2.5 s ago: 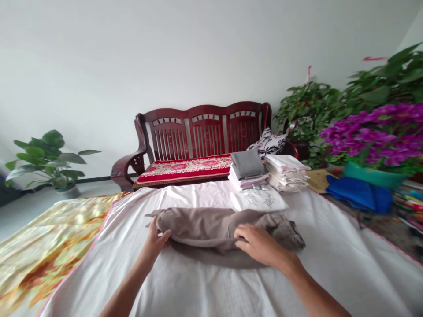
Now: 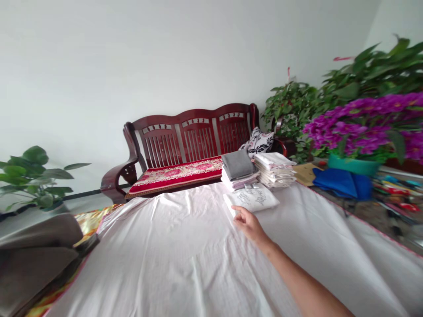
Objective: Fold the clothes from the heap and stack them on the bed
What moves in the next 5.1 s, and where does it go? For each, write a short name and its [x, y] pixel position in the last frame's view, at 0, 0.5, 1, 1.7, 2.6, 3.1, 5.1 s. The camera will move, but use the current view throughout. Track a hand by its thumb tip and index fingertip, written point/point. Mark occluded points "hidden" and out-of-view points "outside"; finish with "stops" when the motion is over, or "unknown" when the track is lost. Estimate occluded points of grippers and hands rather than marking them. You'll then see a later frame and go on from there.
white printed shirt: [252, 200] [252, 200] [252, 200] [245, 201] [195, 226] [192, 227] [212, 232]
right hand: [233, 220]/[231, 208] [243, 221]/[239, 219] [263, 213]/[251, 200] [258, 203]/[249, 198] [234, 209]/[231, 206] [233, 228]/[225, 223] unknown

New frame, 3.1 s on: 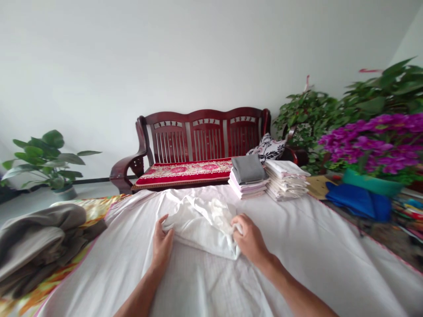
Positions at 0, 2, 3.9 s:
white printed shirt: [200, 226] [219, 234] [75, 250]
left hand: [173, 228]/[168, 215] [183, 224]/[179, 216] [102, 222]/[99, 217]

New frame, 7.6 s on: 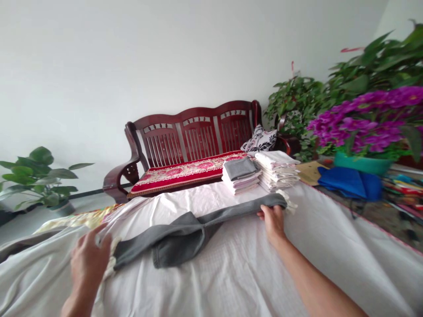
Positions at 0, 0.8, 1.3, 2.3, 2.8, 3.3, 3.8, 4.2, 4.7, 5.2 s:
dark gray pants with frilly cuffs: [188, 235] [168, 204] hidden hidden [86, 228] stops
gray pants with ribbed cream cuffs: [240, 168] [240, 168] [240, 168] [240, 168] [240, 168] [240, 166] [226, 188] [217, 221] [245, 202] [240, 205]
left hand: [112, 231]/[108, 222] [151, 200]/[155, 191] unknown
right hand: [261, 205]/[265, 205] [242, 216]/[240, 216] [237, 224]/[234, 223] [235, 223]/[233, 225] [235, 188]/[232, 183] [235, 175]/[235, 175] [247, 184]/[246, 181] [230, 233]/[217, 225] [259, 198]/[259, 198] [251, 202]/[245, 201]

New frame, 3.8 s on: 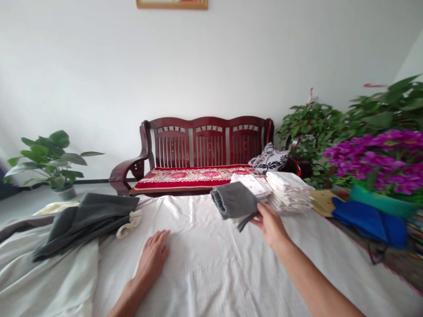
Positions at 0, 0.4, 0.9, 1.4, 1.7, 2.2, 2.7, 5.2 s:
gray pants with ribbed cream cuffs: [235, 203] [222, 236] [252, 221] [249, 223] [249, 224] [243, 232] [217, 240] [40, 264]
left hand: [165, 244]/[169, 232] [166, 244]/[171, 234] [172, 243]/[178, 234] [232, 232]/[227, 215] [220, 226]/[223, 223] [198, 212]/[198, 213] [175, 224]/[174, 219] [90, 235]/[81, 215]
right hand: [258, 202]/[256, 199] [234, 253]/[221, 240] [268, 219]/[268, 220] [261, 223]/[254, 221] [267, 217]/[257, 215] [280, 216]/[267, 211] [269, 226]/[269, 220] [256, 222]/[251, 217]

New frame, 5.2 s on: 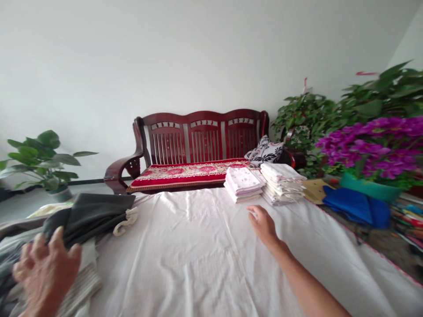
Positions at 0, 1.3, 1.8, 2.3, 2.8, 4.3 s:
gray pants with ribbed cream cuffs: [26, 264] [3, 282] stops
white patterned pants: [245, 179] [210, 228] [206, 237] [249, 223] [235, 225] [211, 232]
left hand: [85, 234]/[74, 216] [168, 239]/[169, 228] [190, 239]/[194, 240] [218, 246]/[221, 235] [189, 215]/[190, 215] [205, 210]/[202, 213]
right hand: [250, 213]/[245, 208] [239, 219]/[237, 214] [216, 250]/[211, 250] [267, 218]/[268, 217] [262, 219]/[264, 215] [255, 231]/[256, 230]

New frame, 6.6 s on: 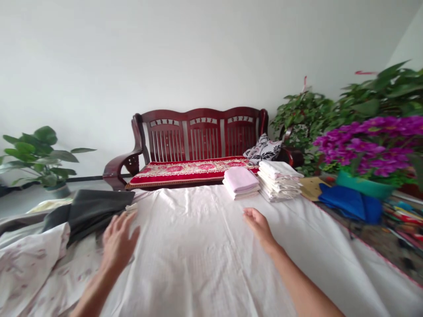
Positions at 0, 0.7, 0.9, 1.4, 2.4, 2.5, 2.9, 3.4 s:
lilac garment: [241, 179] [241, 177] [242, 175] [240, 189] [236, 223] [237, 222] [235, 221] [211, 224]
left hand: [134, 225]/[132, 214] [185, 231]/[185, 220] [186, 231]/[186, 220] [186, 230]/[187, 222] [208, 239]/[213, 232] [222, 243]/[225, 230] [216, 231]/[218, 230] [141, 226]/[145, 222]
right hand: [244, 214]/[244, 210] [236, 190]/[238, 185] [242, 180]/[244, 180] unknown

